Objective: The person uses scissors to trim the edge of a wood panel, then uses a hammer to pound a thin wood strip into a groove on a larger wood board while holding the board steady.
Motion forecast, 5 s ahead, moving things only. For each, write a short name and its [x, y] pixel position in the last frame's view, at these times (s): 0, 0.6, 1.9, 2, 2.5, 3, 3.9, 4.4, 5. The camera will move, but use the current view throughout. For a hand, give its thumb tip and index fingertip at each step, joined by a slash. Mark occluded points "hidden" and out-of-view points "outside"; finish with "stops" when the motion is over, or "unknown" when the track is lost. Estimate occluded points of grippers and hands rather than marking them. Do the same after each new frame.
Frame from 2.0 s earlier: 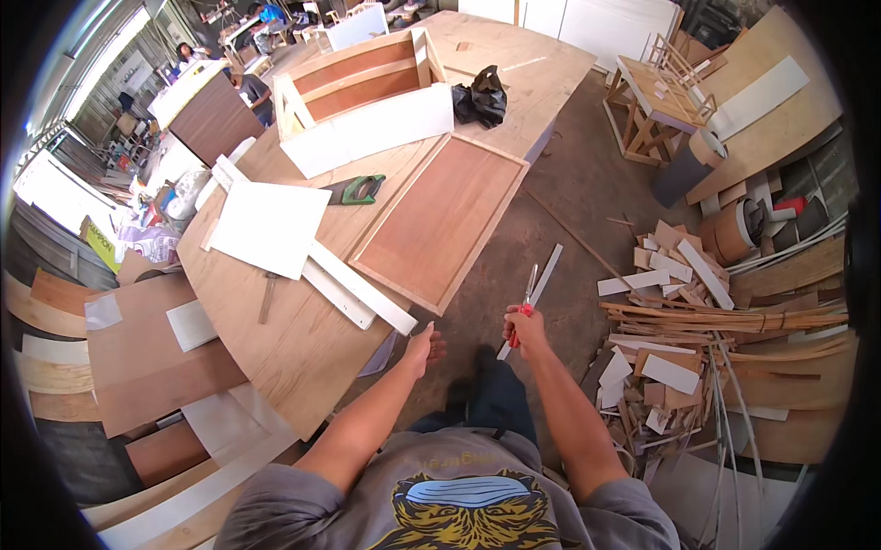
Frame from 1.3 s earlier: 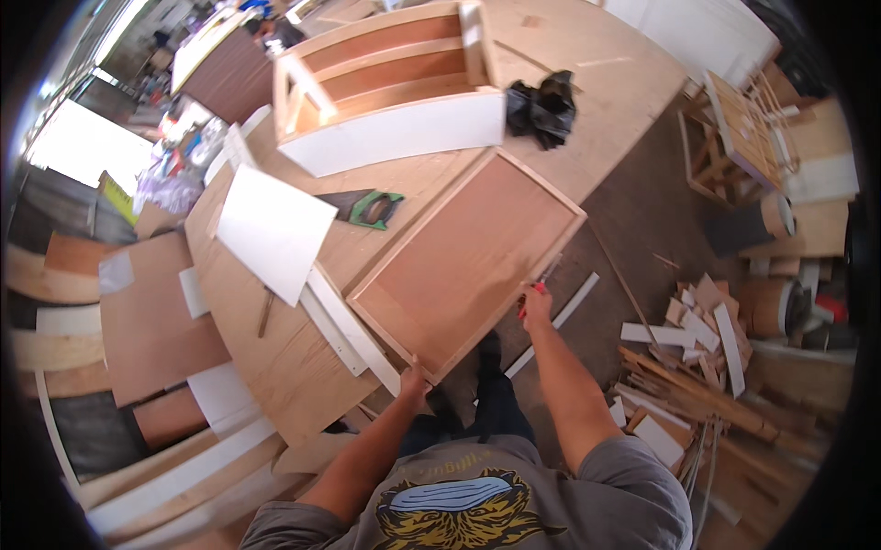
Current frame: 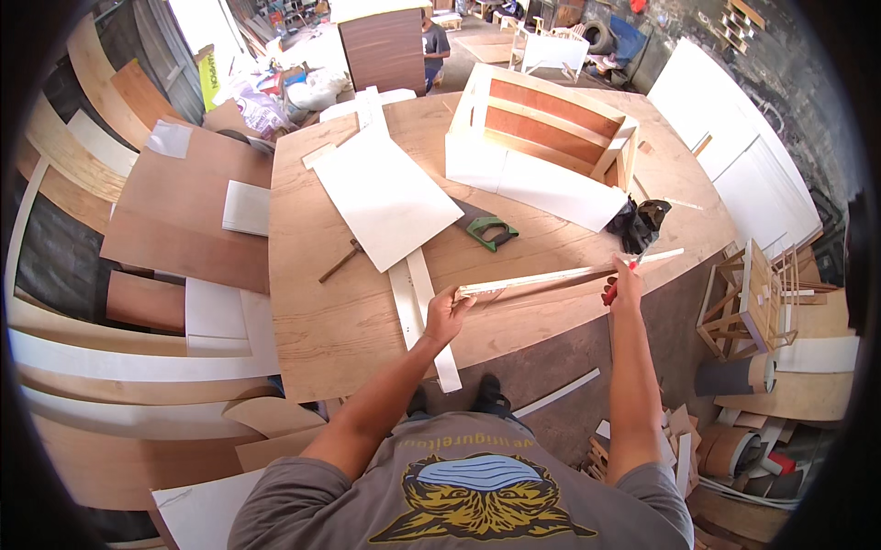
brown plywood panel: [551, 282] [533, 274] [490, 347] [482, 348] [408, 362] [328, 377] [301, 385] [299, 379] [301, 372]
red-handled scissors: [619, 278] [607, 281] [510, 285] [500, 286] [410, 298] [317, 320] [266, 336] [263, 330] [273, 318]
left hand: [474, 295]/[472, 288] [451, 235]/[440, 257] [428, 278]/[410, 299] [418, 284]/[400, 304] [340, 319]/[343, 335] [280, 348]/[292, 364] [251, 365]/[268, 377] [250, 360]/[267, 370] [251, 352]/[267, 363]
right hand: [613, 256]/[616, 269] [594, 276]/[600, 273] [494, 315]/[528, 258] [485, 316]/[516, 258] [412, 323]/[417, 270] [326, 343]/[309, 293] [276, 363]/[260, 314] [272, 355]/[262, 311] [283, 345]/[278, 302]

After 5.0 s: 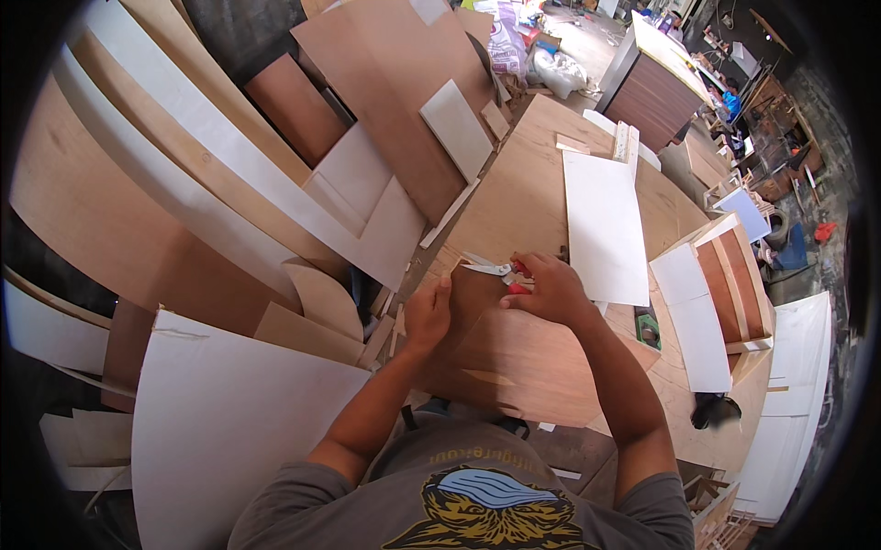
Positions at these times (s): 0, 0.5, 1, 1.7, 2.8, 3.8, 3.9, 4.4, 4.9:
brown plywood panel: [518, 353] [520, 352] [520, 351] [524, 351] [564, 336] [593, 345] [593, 345] [596, 351] [616, 350]
red-handled scissors: [507, 272] [507, 270] [509, 272] [514, 268] [647, 341] [641, 354] [640, 354] [691, 381] [684, 424]
left hand: [445, 276]/[441, 294] [449, 276]/[444, 294] [452, 277]/[450, 293] [459, 278]/[456, 292] [483, 267]/[476, 286] [573, 313]/[563, 304] [574, 310]/[563, 303] [605, 356]/[618, 337] [618, 329]/[612, 318]
right hand: [501, 306]/[519, 261] [500, 306]/[521, 262] [500, 307]/[523, 267] [507, 304]/[523, 257] [633, 357]/[648, 332] [623, 359]/[638, 338] [621, 360]/[636, 338] [663, 380]/[693, 370] [677, 408]/[678, 416]

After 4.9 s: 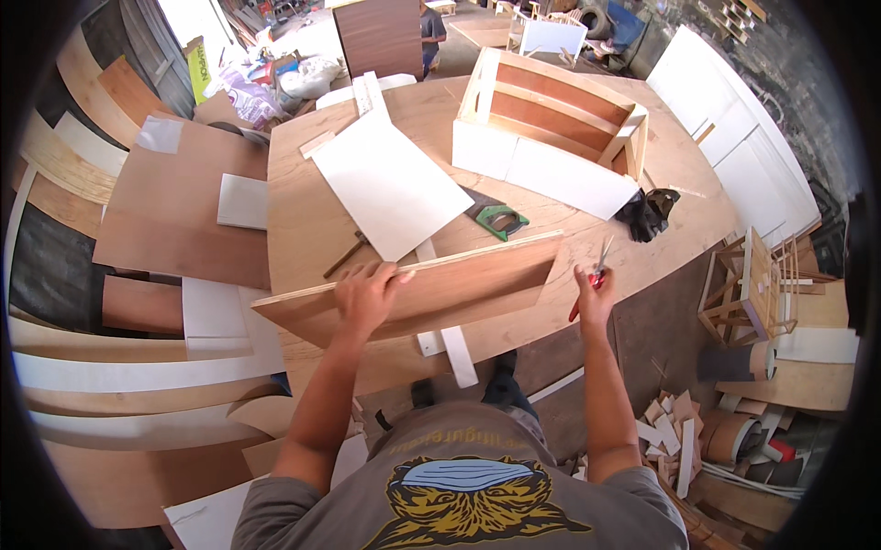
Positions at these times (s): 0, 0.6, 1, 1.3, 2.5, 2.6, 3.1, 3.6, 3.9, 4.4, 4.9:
brown plywood panel: [427, 291] [461, 290] [468, 294] [476, 290] [567, 140] [566, 139] [562, 128] [562, 130] [565, 126] stops
red-handled scissors: [596, 276] [554, 285] stops
left hand: [407, 275]/[393, 271] [415, 269]/[400, 278] [413, 263]/[396, 279] [428, 243]/[411, 258] [462, 104]/[442, 103] [461, 106]/[442, 104] [468, 99]/[450, 97] [466, 103]/[450, 99] [466, 96]/[456, 92] [457, 98]/[447, 96] [463, 93]/[451, 92]
right hand: [576, 266]/[591, 269] [538, 299]/[556, 282] [542, 253]/[543, 245] [547, 214]/[549, 192] [654, 158]/[648, 156] [653, 154]/[647, 153] [646, 151]/[645, 153] [645, 154]/[647, 156] [647, 149]/[651, 152] [644, 145]/[647, 148] [645, 143]/[647, 146]

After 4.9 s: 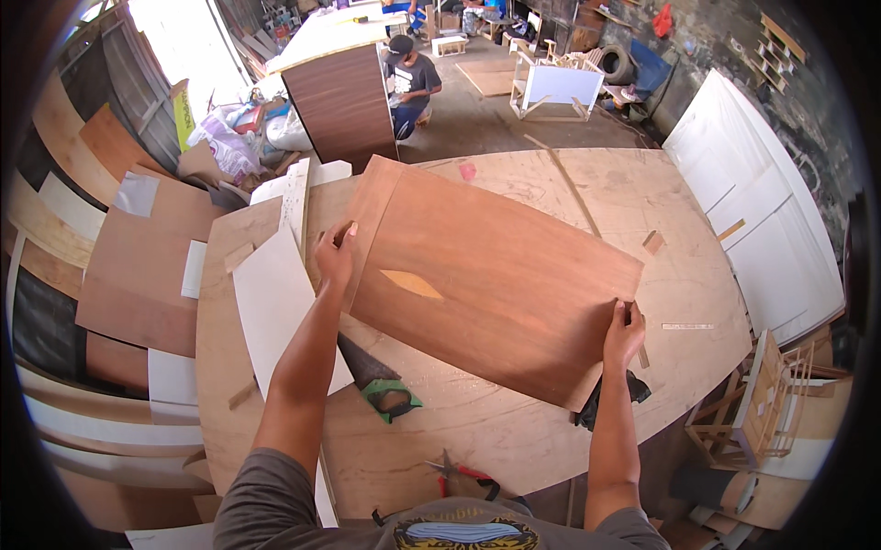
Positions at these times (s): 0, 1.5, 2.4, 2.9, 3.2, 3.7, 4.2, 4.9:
brown plywood panel: [491, 279] [488, 287] [486, 283] [476, 281] [482, 277] [473, 295] [416, 357] [330, 424]
left hand: [356, 229]/[346, 224] [364, 186]/[352, 179] [389, 170]/[368, 182] [357, 305]/[353, 314] [373, 301]/[384, 308] [360, 308]/[365, 301] [323, 374]/[339, 355] [268, 441]/[278, 423]
right hand: [623, 301]/[628, 301] [628, 276]/[640, 261] [641, 264]/[640, 264] [638, 259]/[639, 259] [636, 255]/[637, 253] [630, 267]/[634, 260] [529, 337]/[564, 307] [366, 435]/[380, 393]

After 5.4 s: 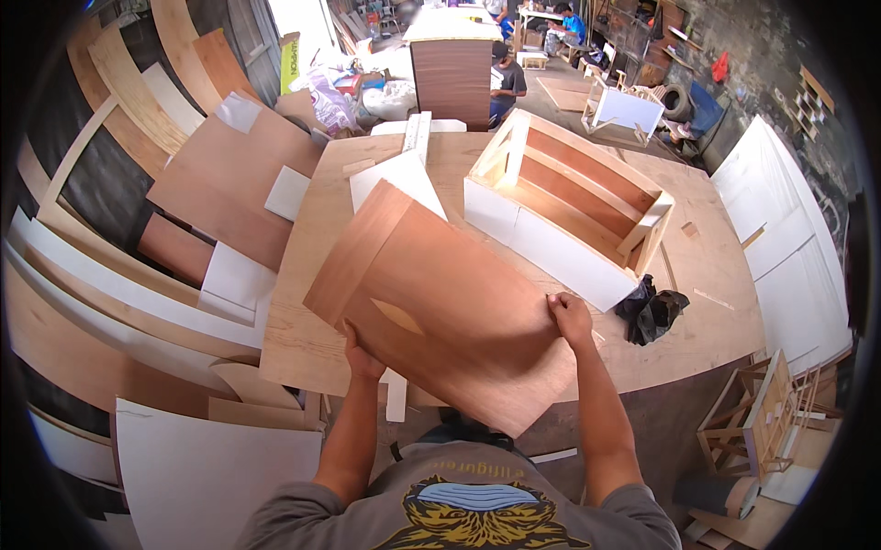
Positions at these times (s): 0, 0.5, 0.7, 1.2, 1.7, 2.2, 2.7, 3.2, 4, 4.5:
brown plywood panel: [440, 309] [422, 359] [390, 361] [322, 371] [345, 349] [402, 363] [449, 374] [480, 381] [492, 389] [513, 373]
red-handled scissors: [531, 359] [531, 359] [531, 359] [531, 359] [531, 359] [554, 362] [594, 348] [594, 348] [617, 347] [630, 353]
left hand: [346, 324]/[367, 310] [331, 370]/[350, 371] [310, 373]/[327, 370] [255, 384]/[274, 379] [270, 358]/[290, 351] [307, 371]/[324, 363] [353, 394]/[368, 384] [392, 417]/[403, 403] [415, 430]/[427, 414] [441, 412]/[455, 420]
right hand: [549, 297]/[550, 305] [500, 323]/[506, 328] [459, 319]/[468, 323] [364, 324]/[374, 323] [444, 316]/[456, 312] [538, 378]/[563, 361] [599, 326]/[618, 322] [618, 300]/[620, 302] [609, 362]/[614, 350] [609, 362]/[613, 355]

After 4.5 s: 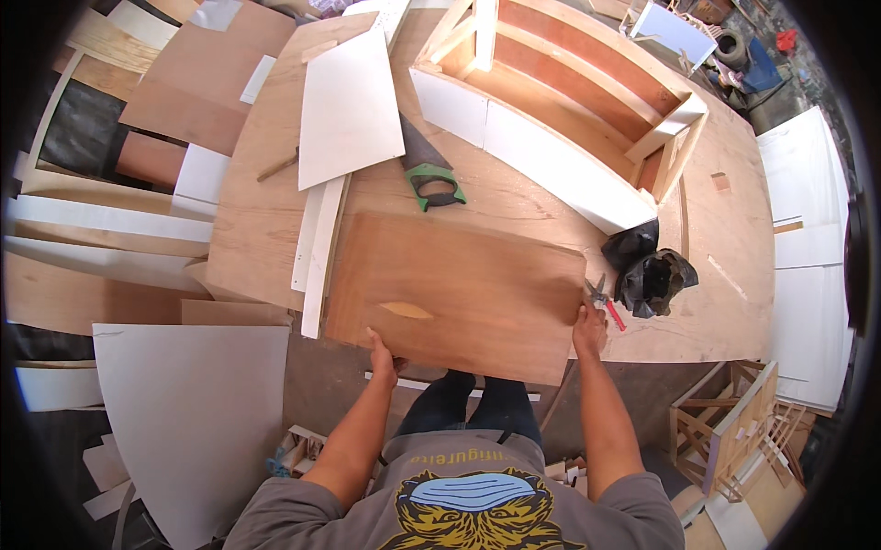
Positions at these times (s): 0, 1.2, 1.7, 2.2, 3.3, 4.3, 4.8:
black plastic bag: [657, 283] [655, 287] [665, 312] [689, 319] stops
black plastic bag: [629, 246] [629, 246] [629, 246] [614, 254] [624, 279] [632, 271] [632, 271]
left hand: [368, 328]/[391, 336] [391, 326]/[400, 342] [412, 327]/[422, 340] [424, 314]/[392, 331] [505, 251]/[494, 224] [507, 249]/[505, 227] [513, 251]/[515, 230]
right hand: [579, 309]/[587, 301] [633, 258]/[650, 242] [664, 309]/[670, 293] [629, 241]/[623, 237] [618, 269]/[627, 269] [658, 282]/[660, 278] [555, 234]/[556, 233]

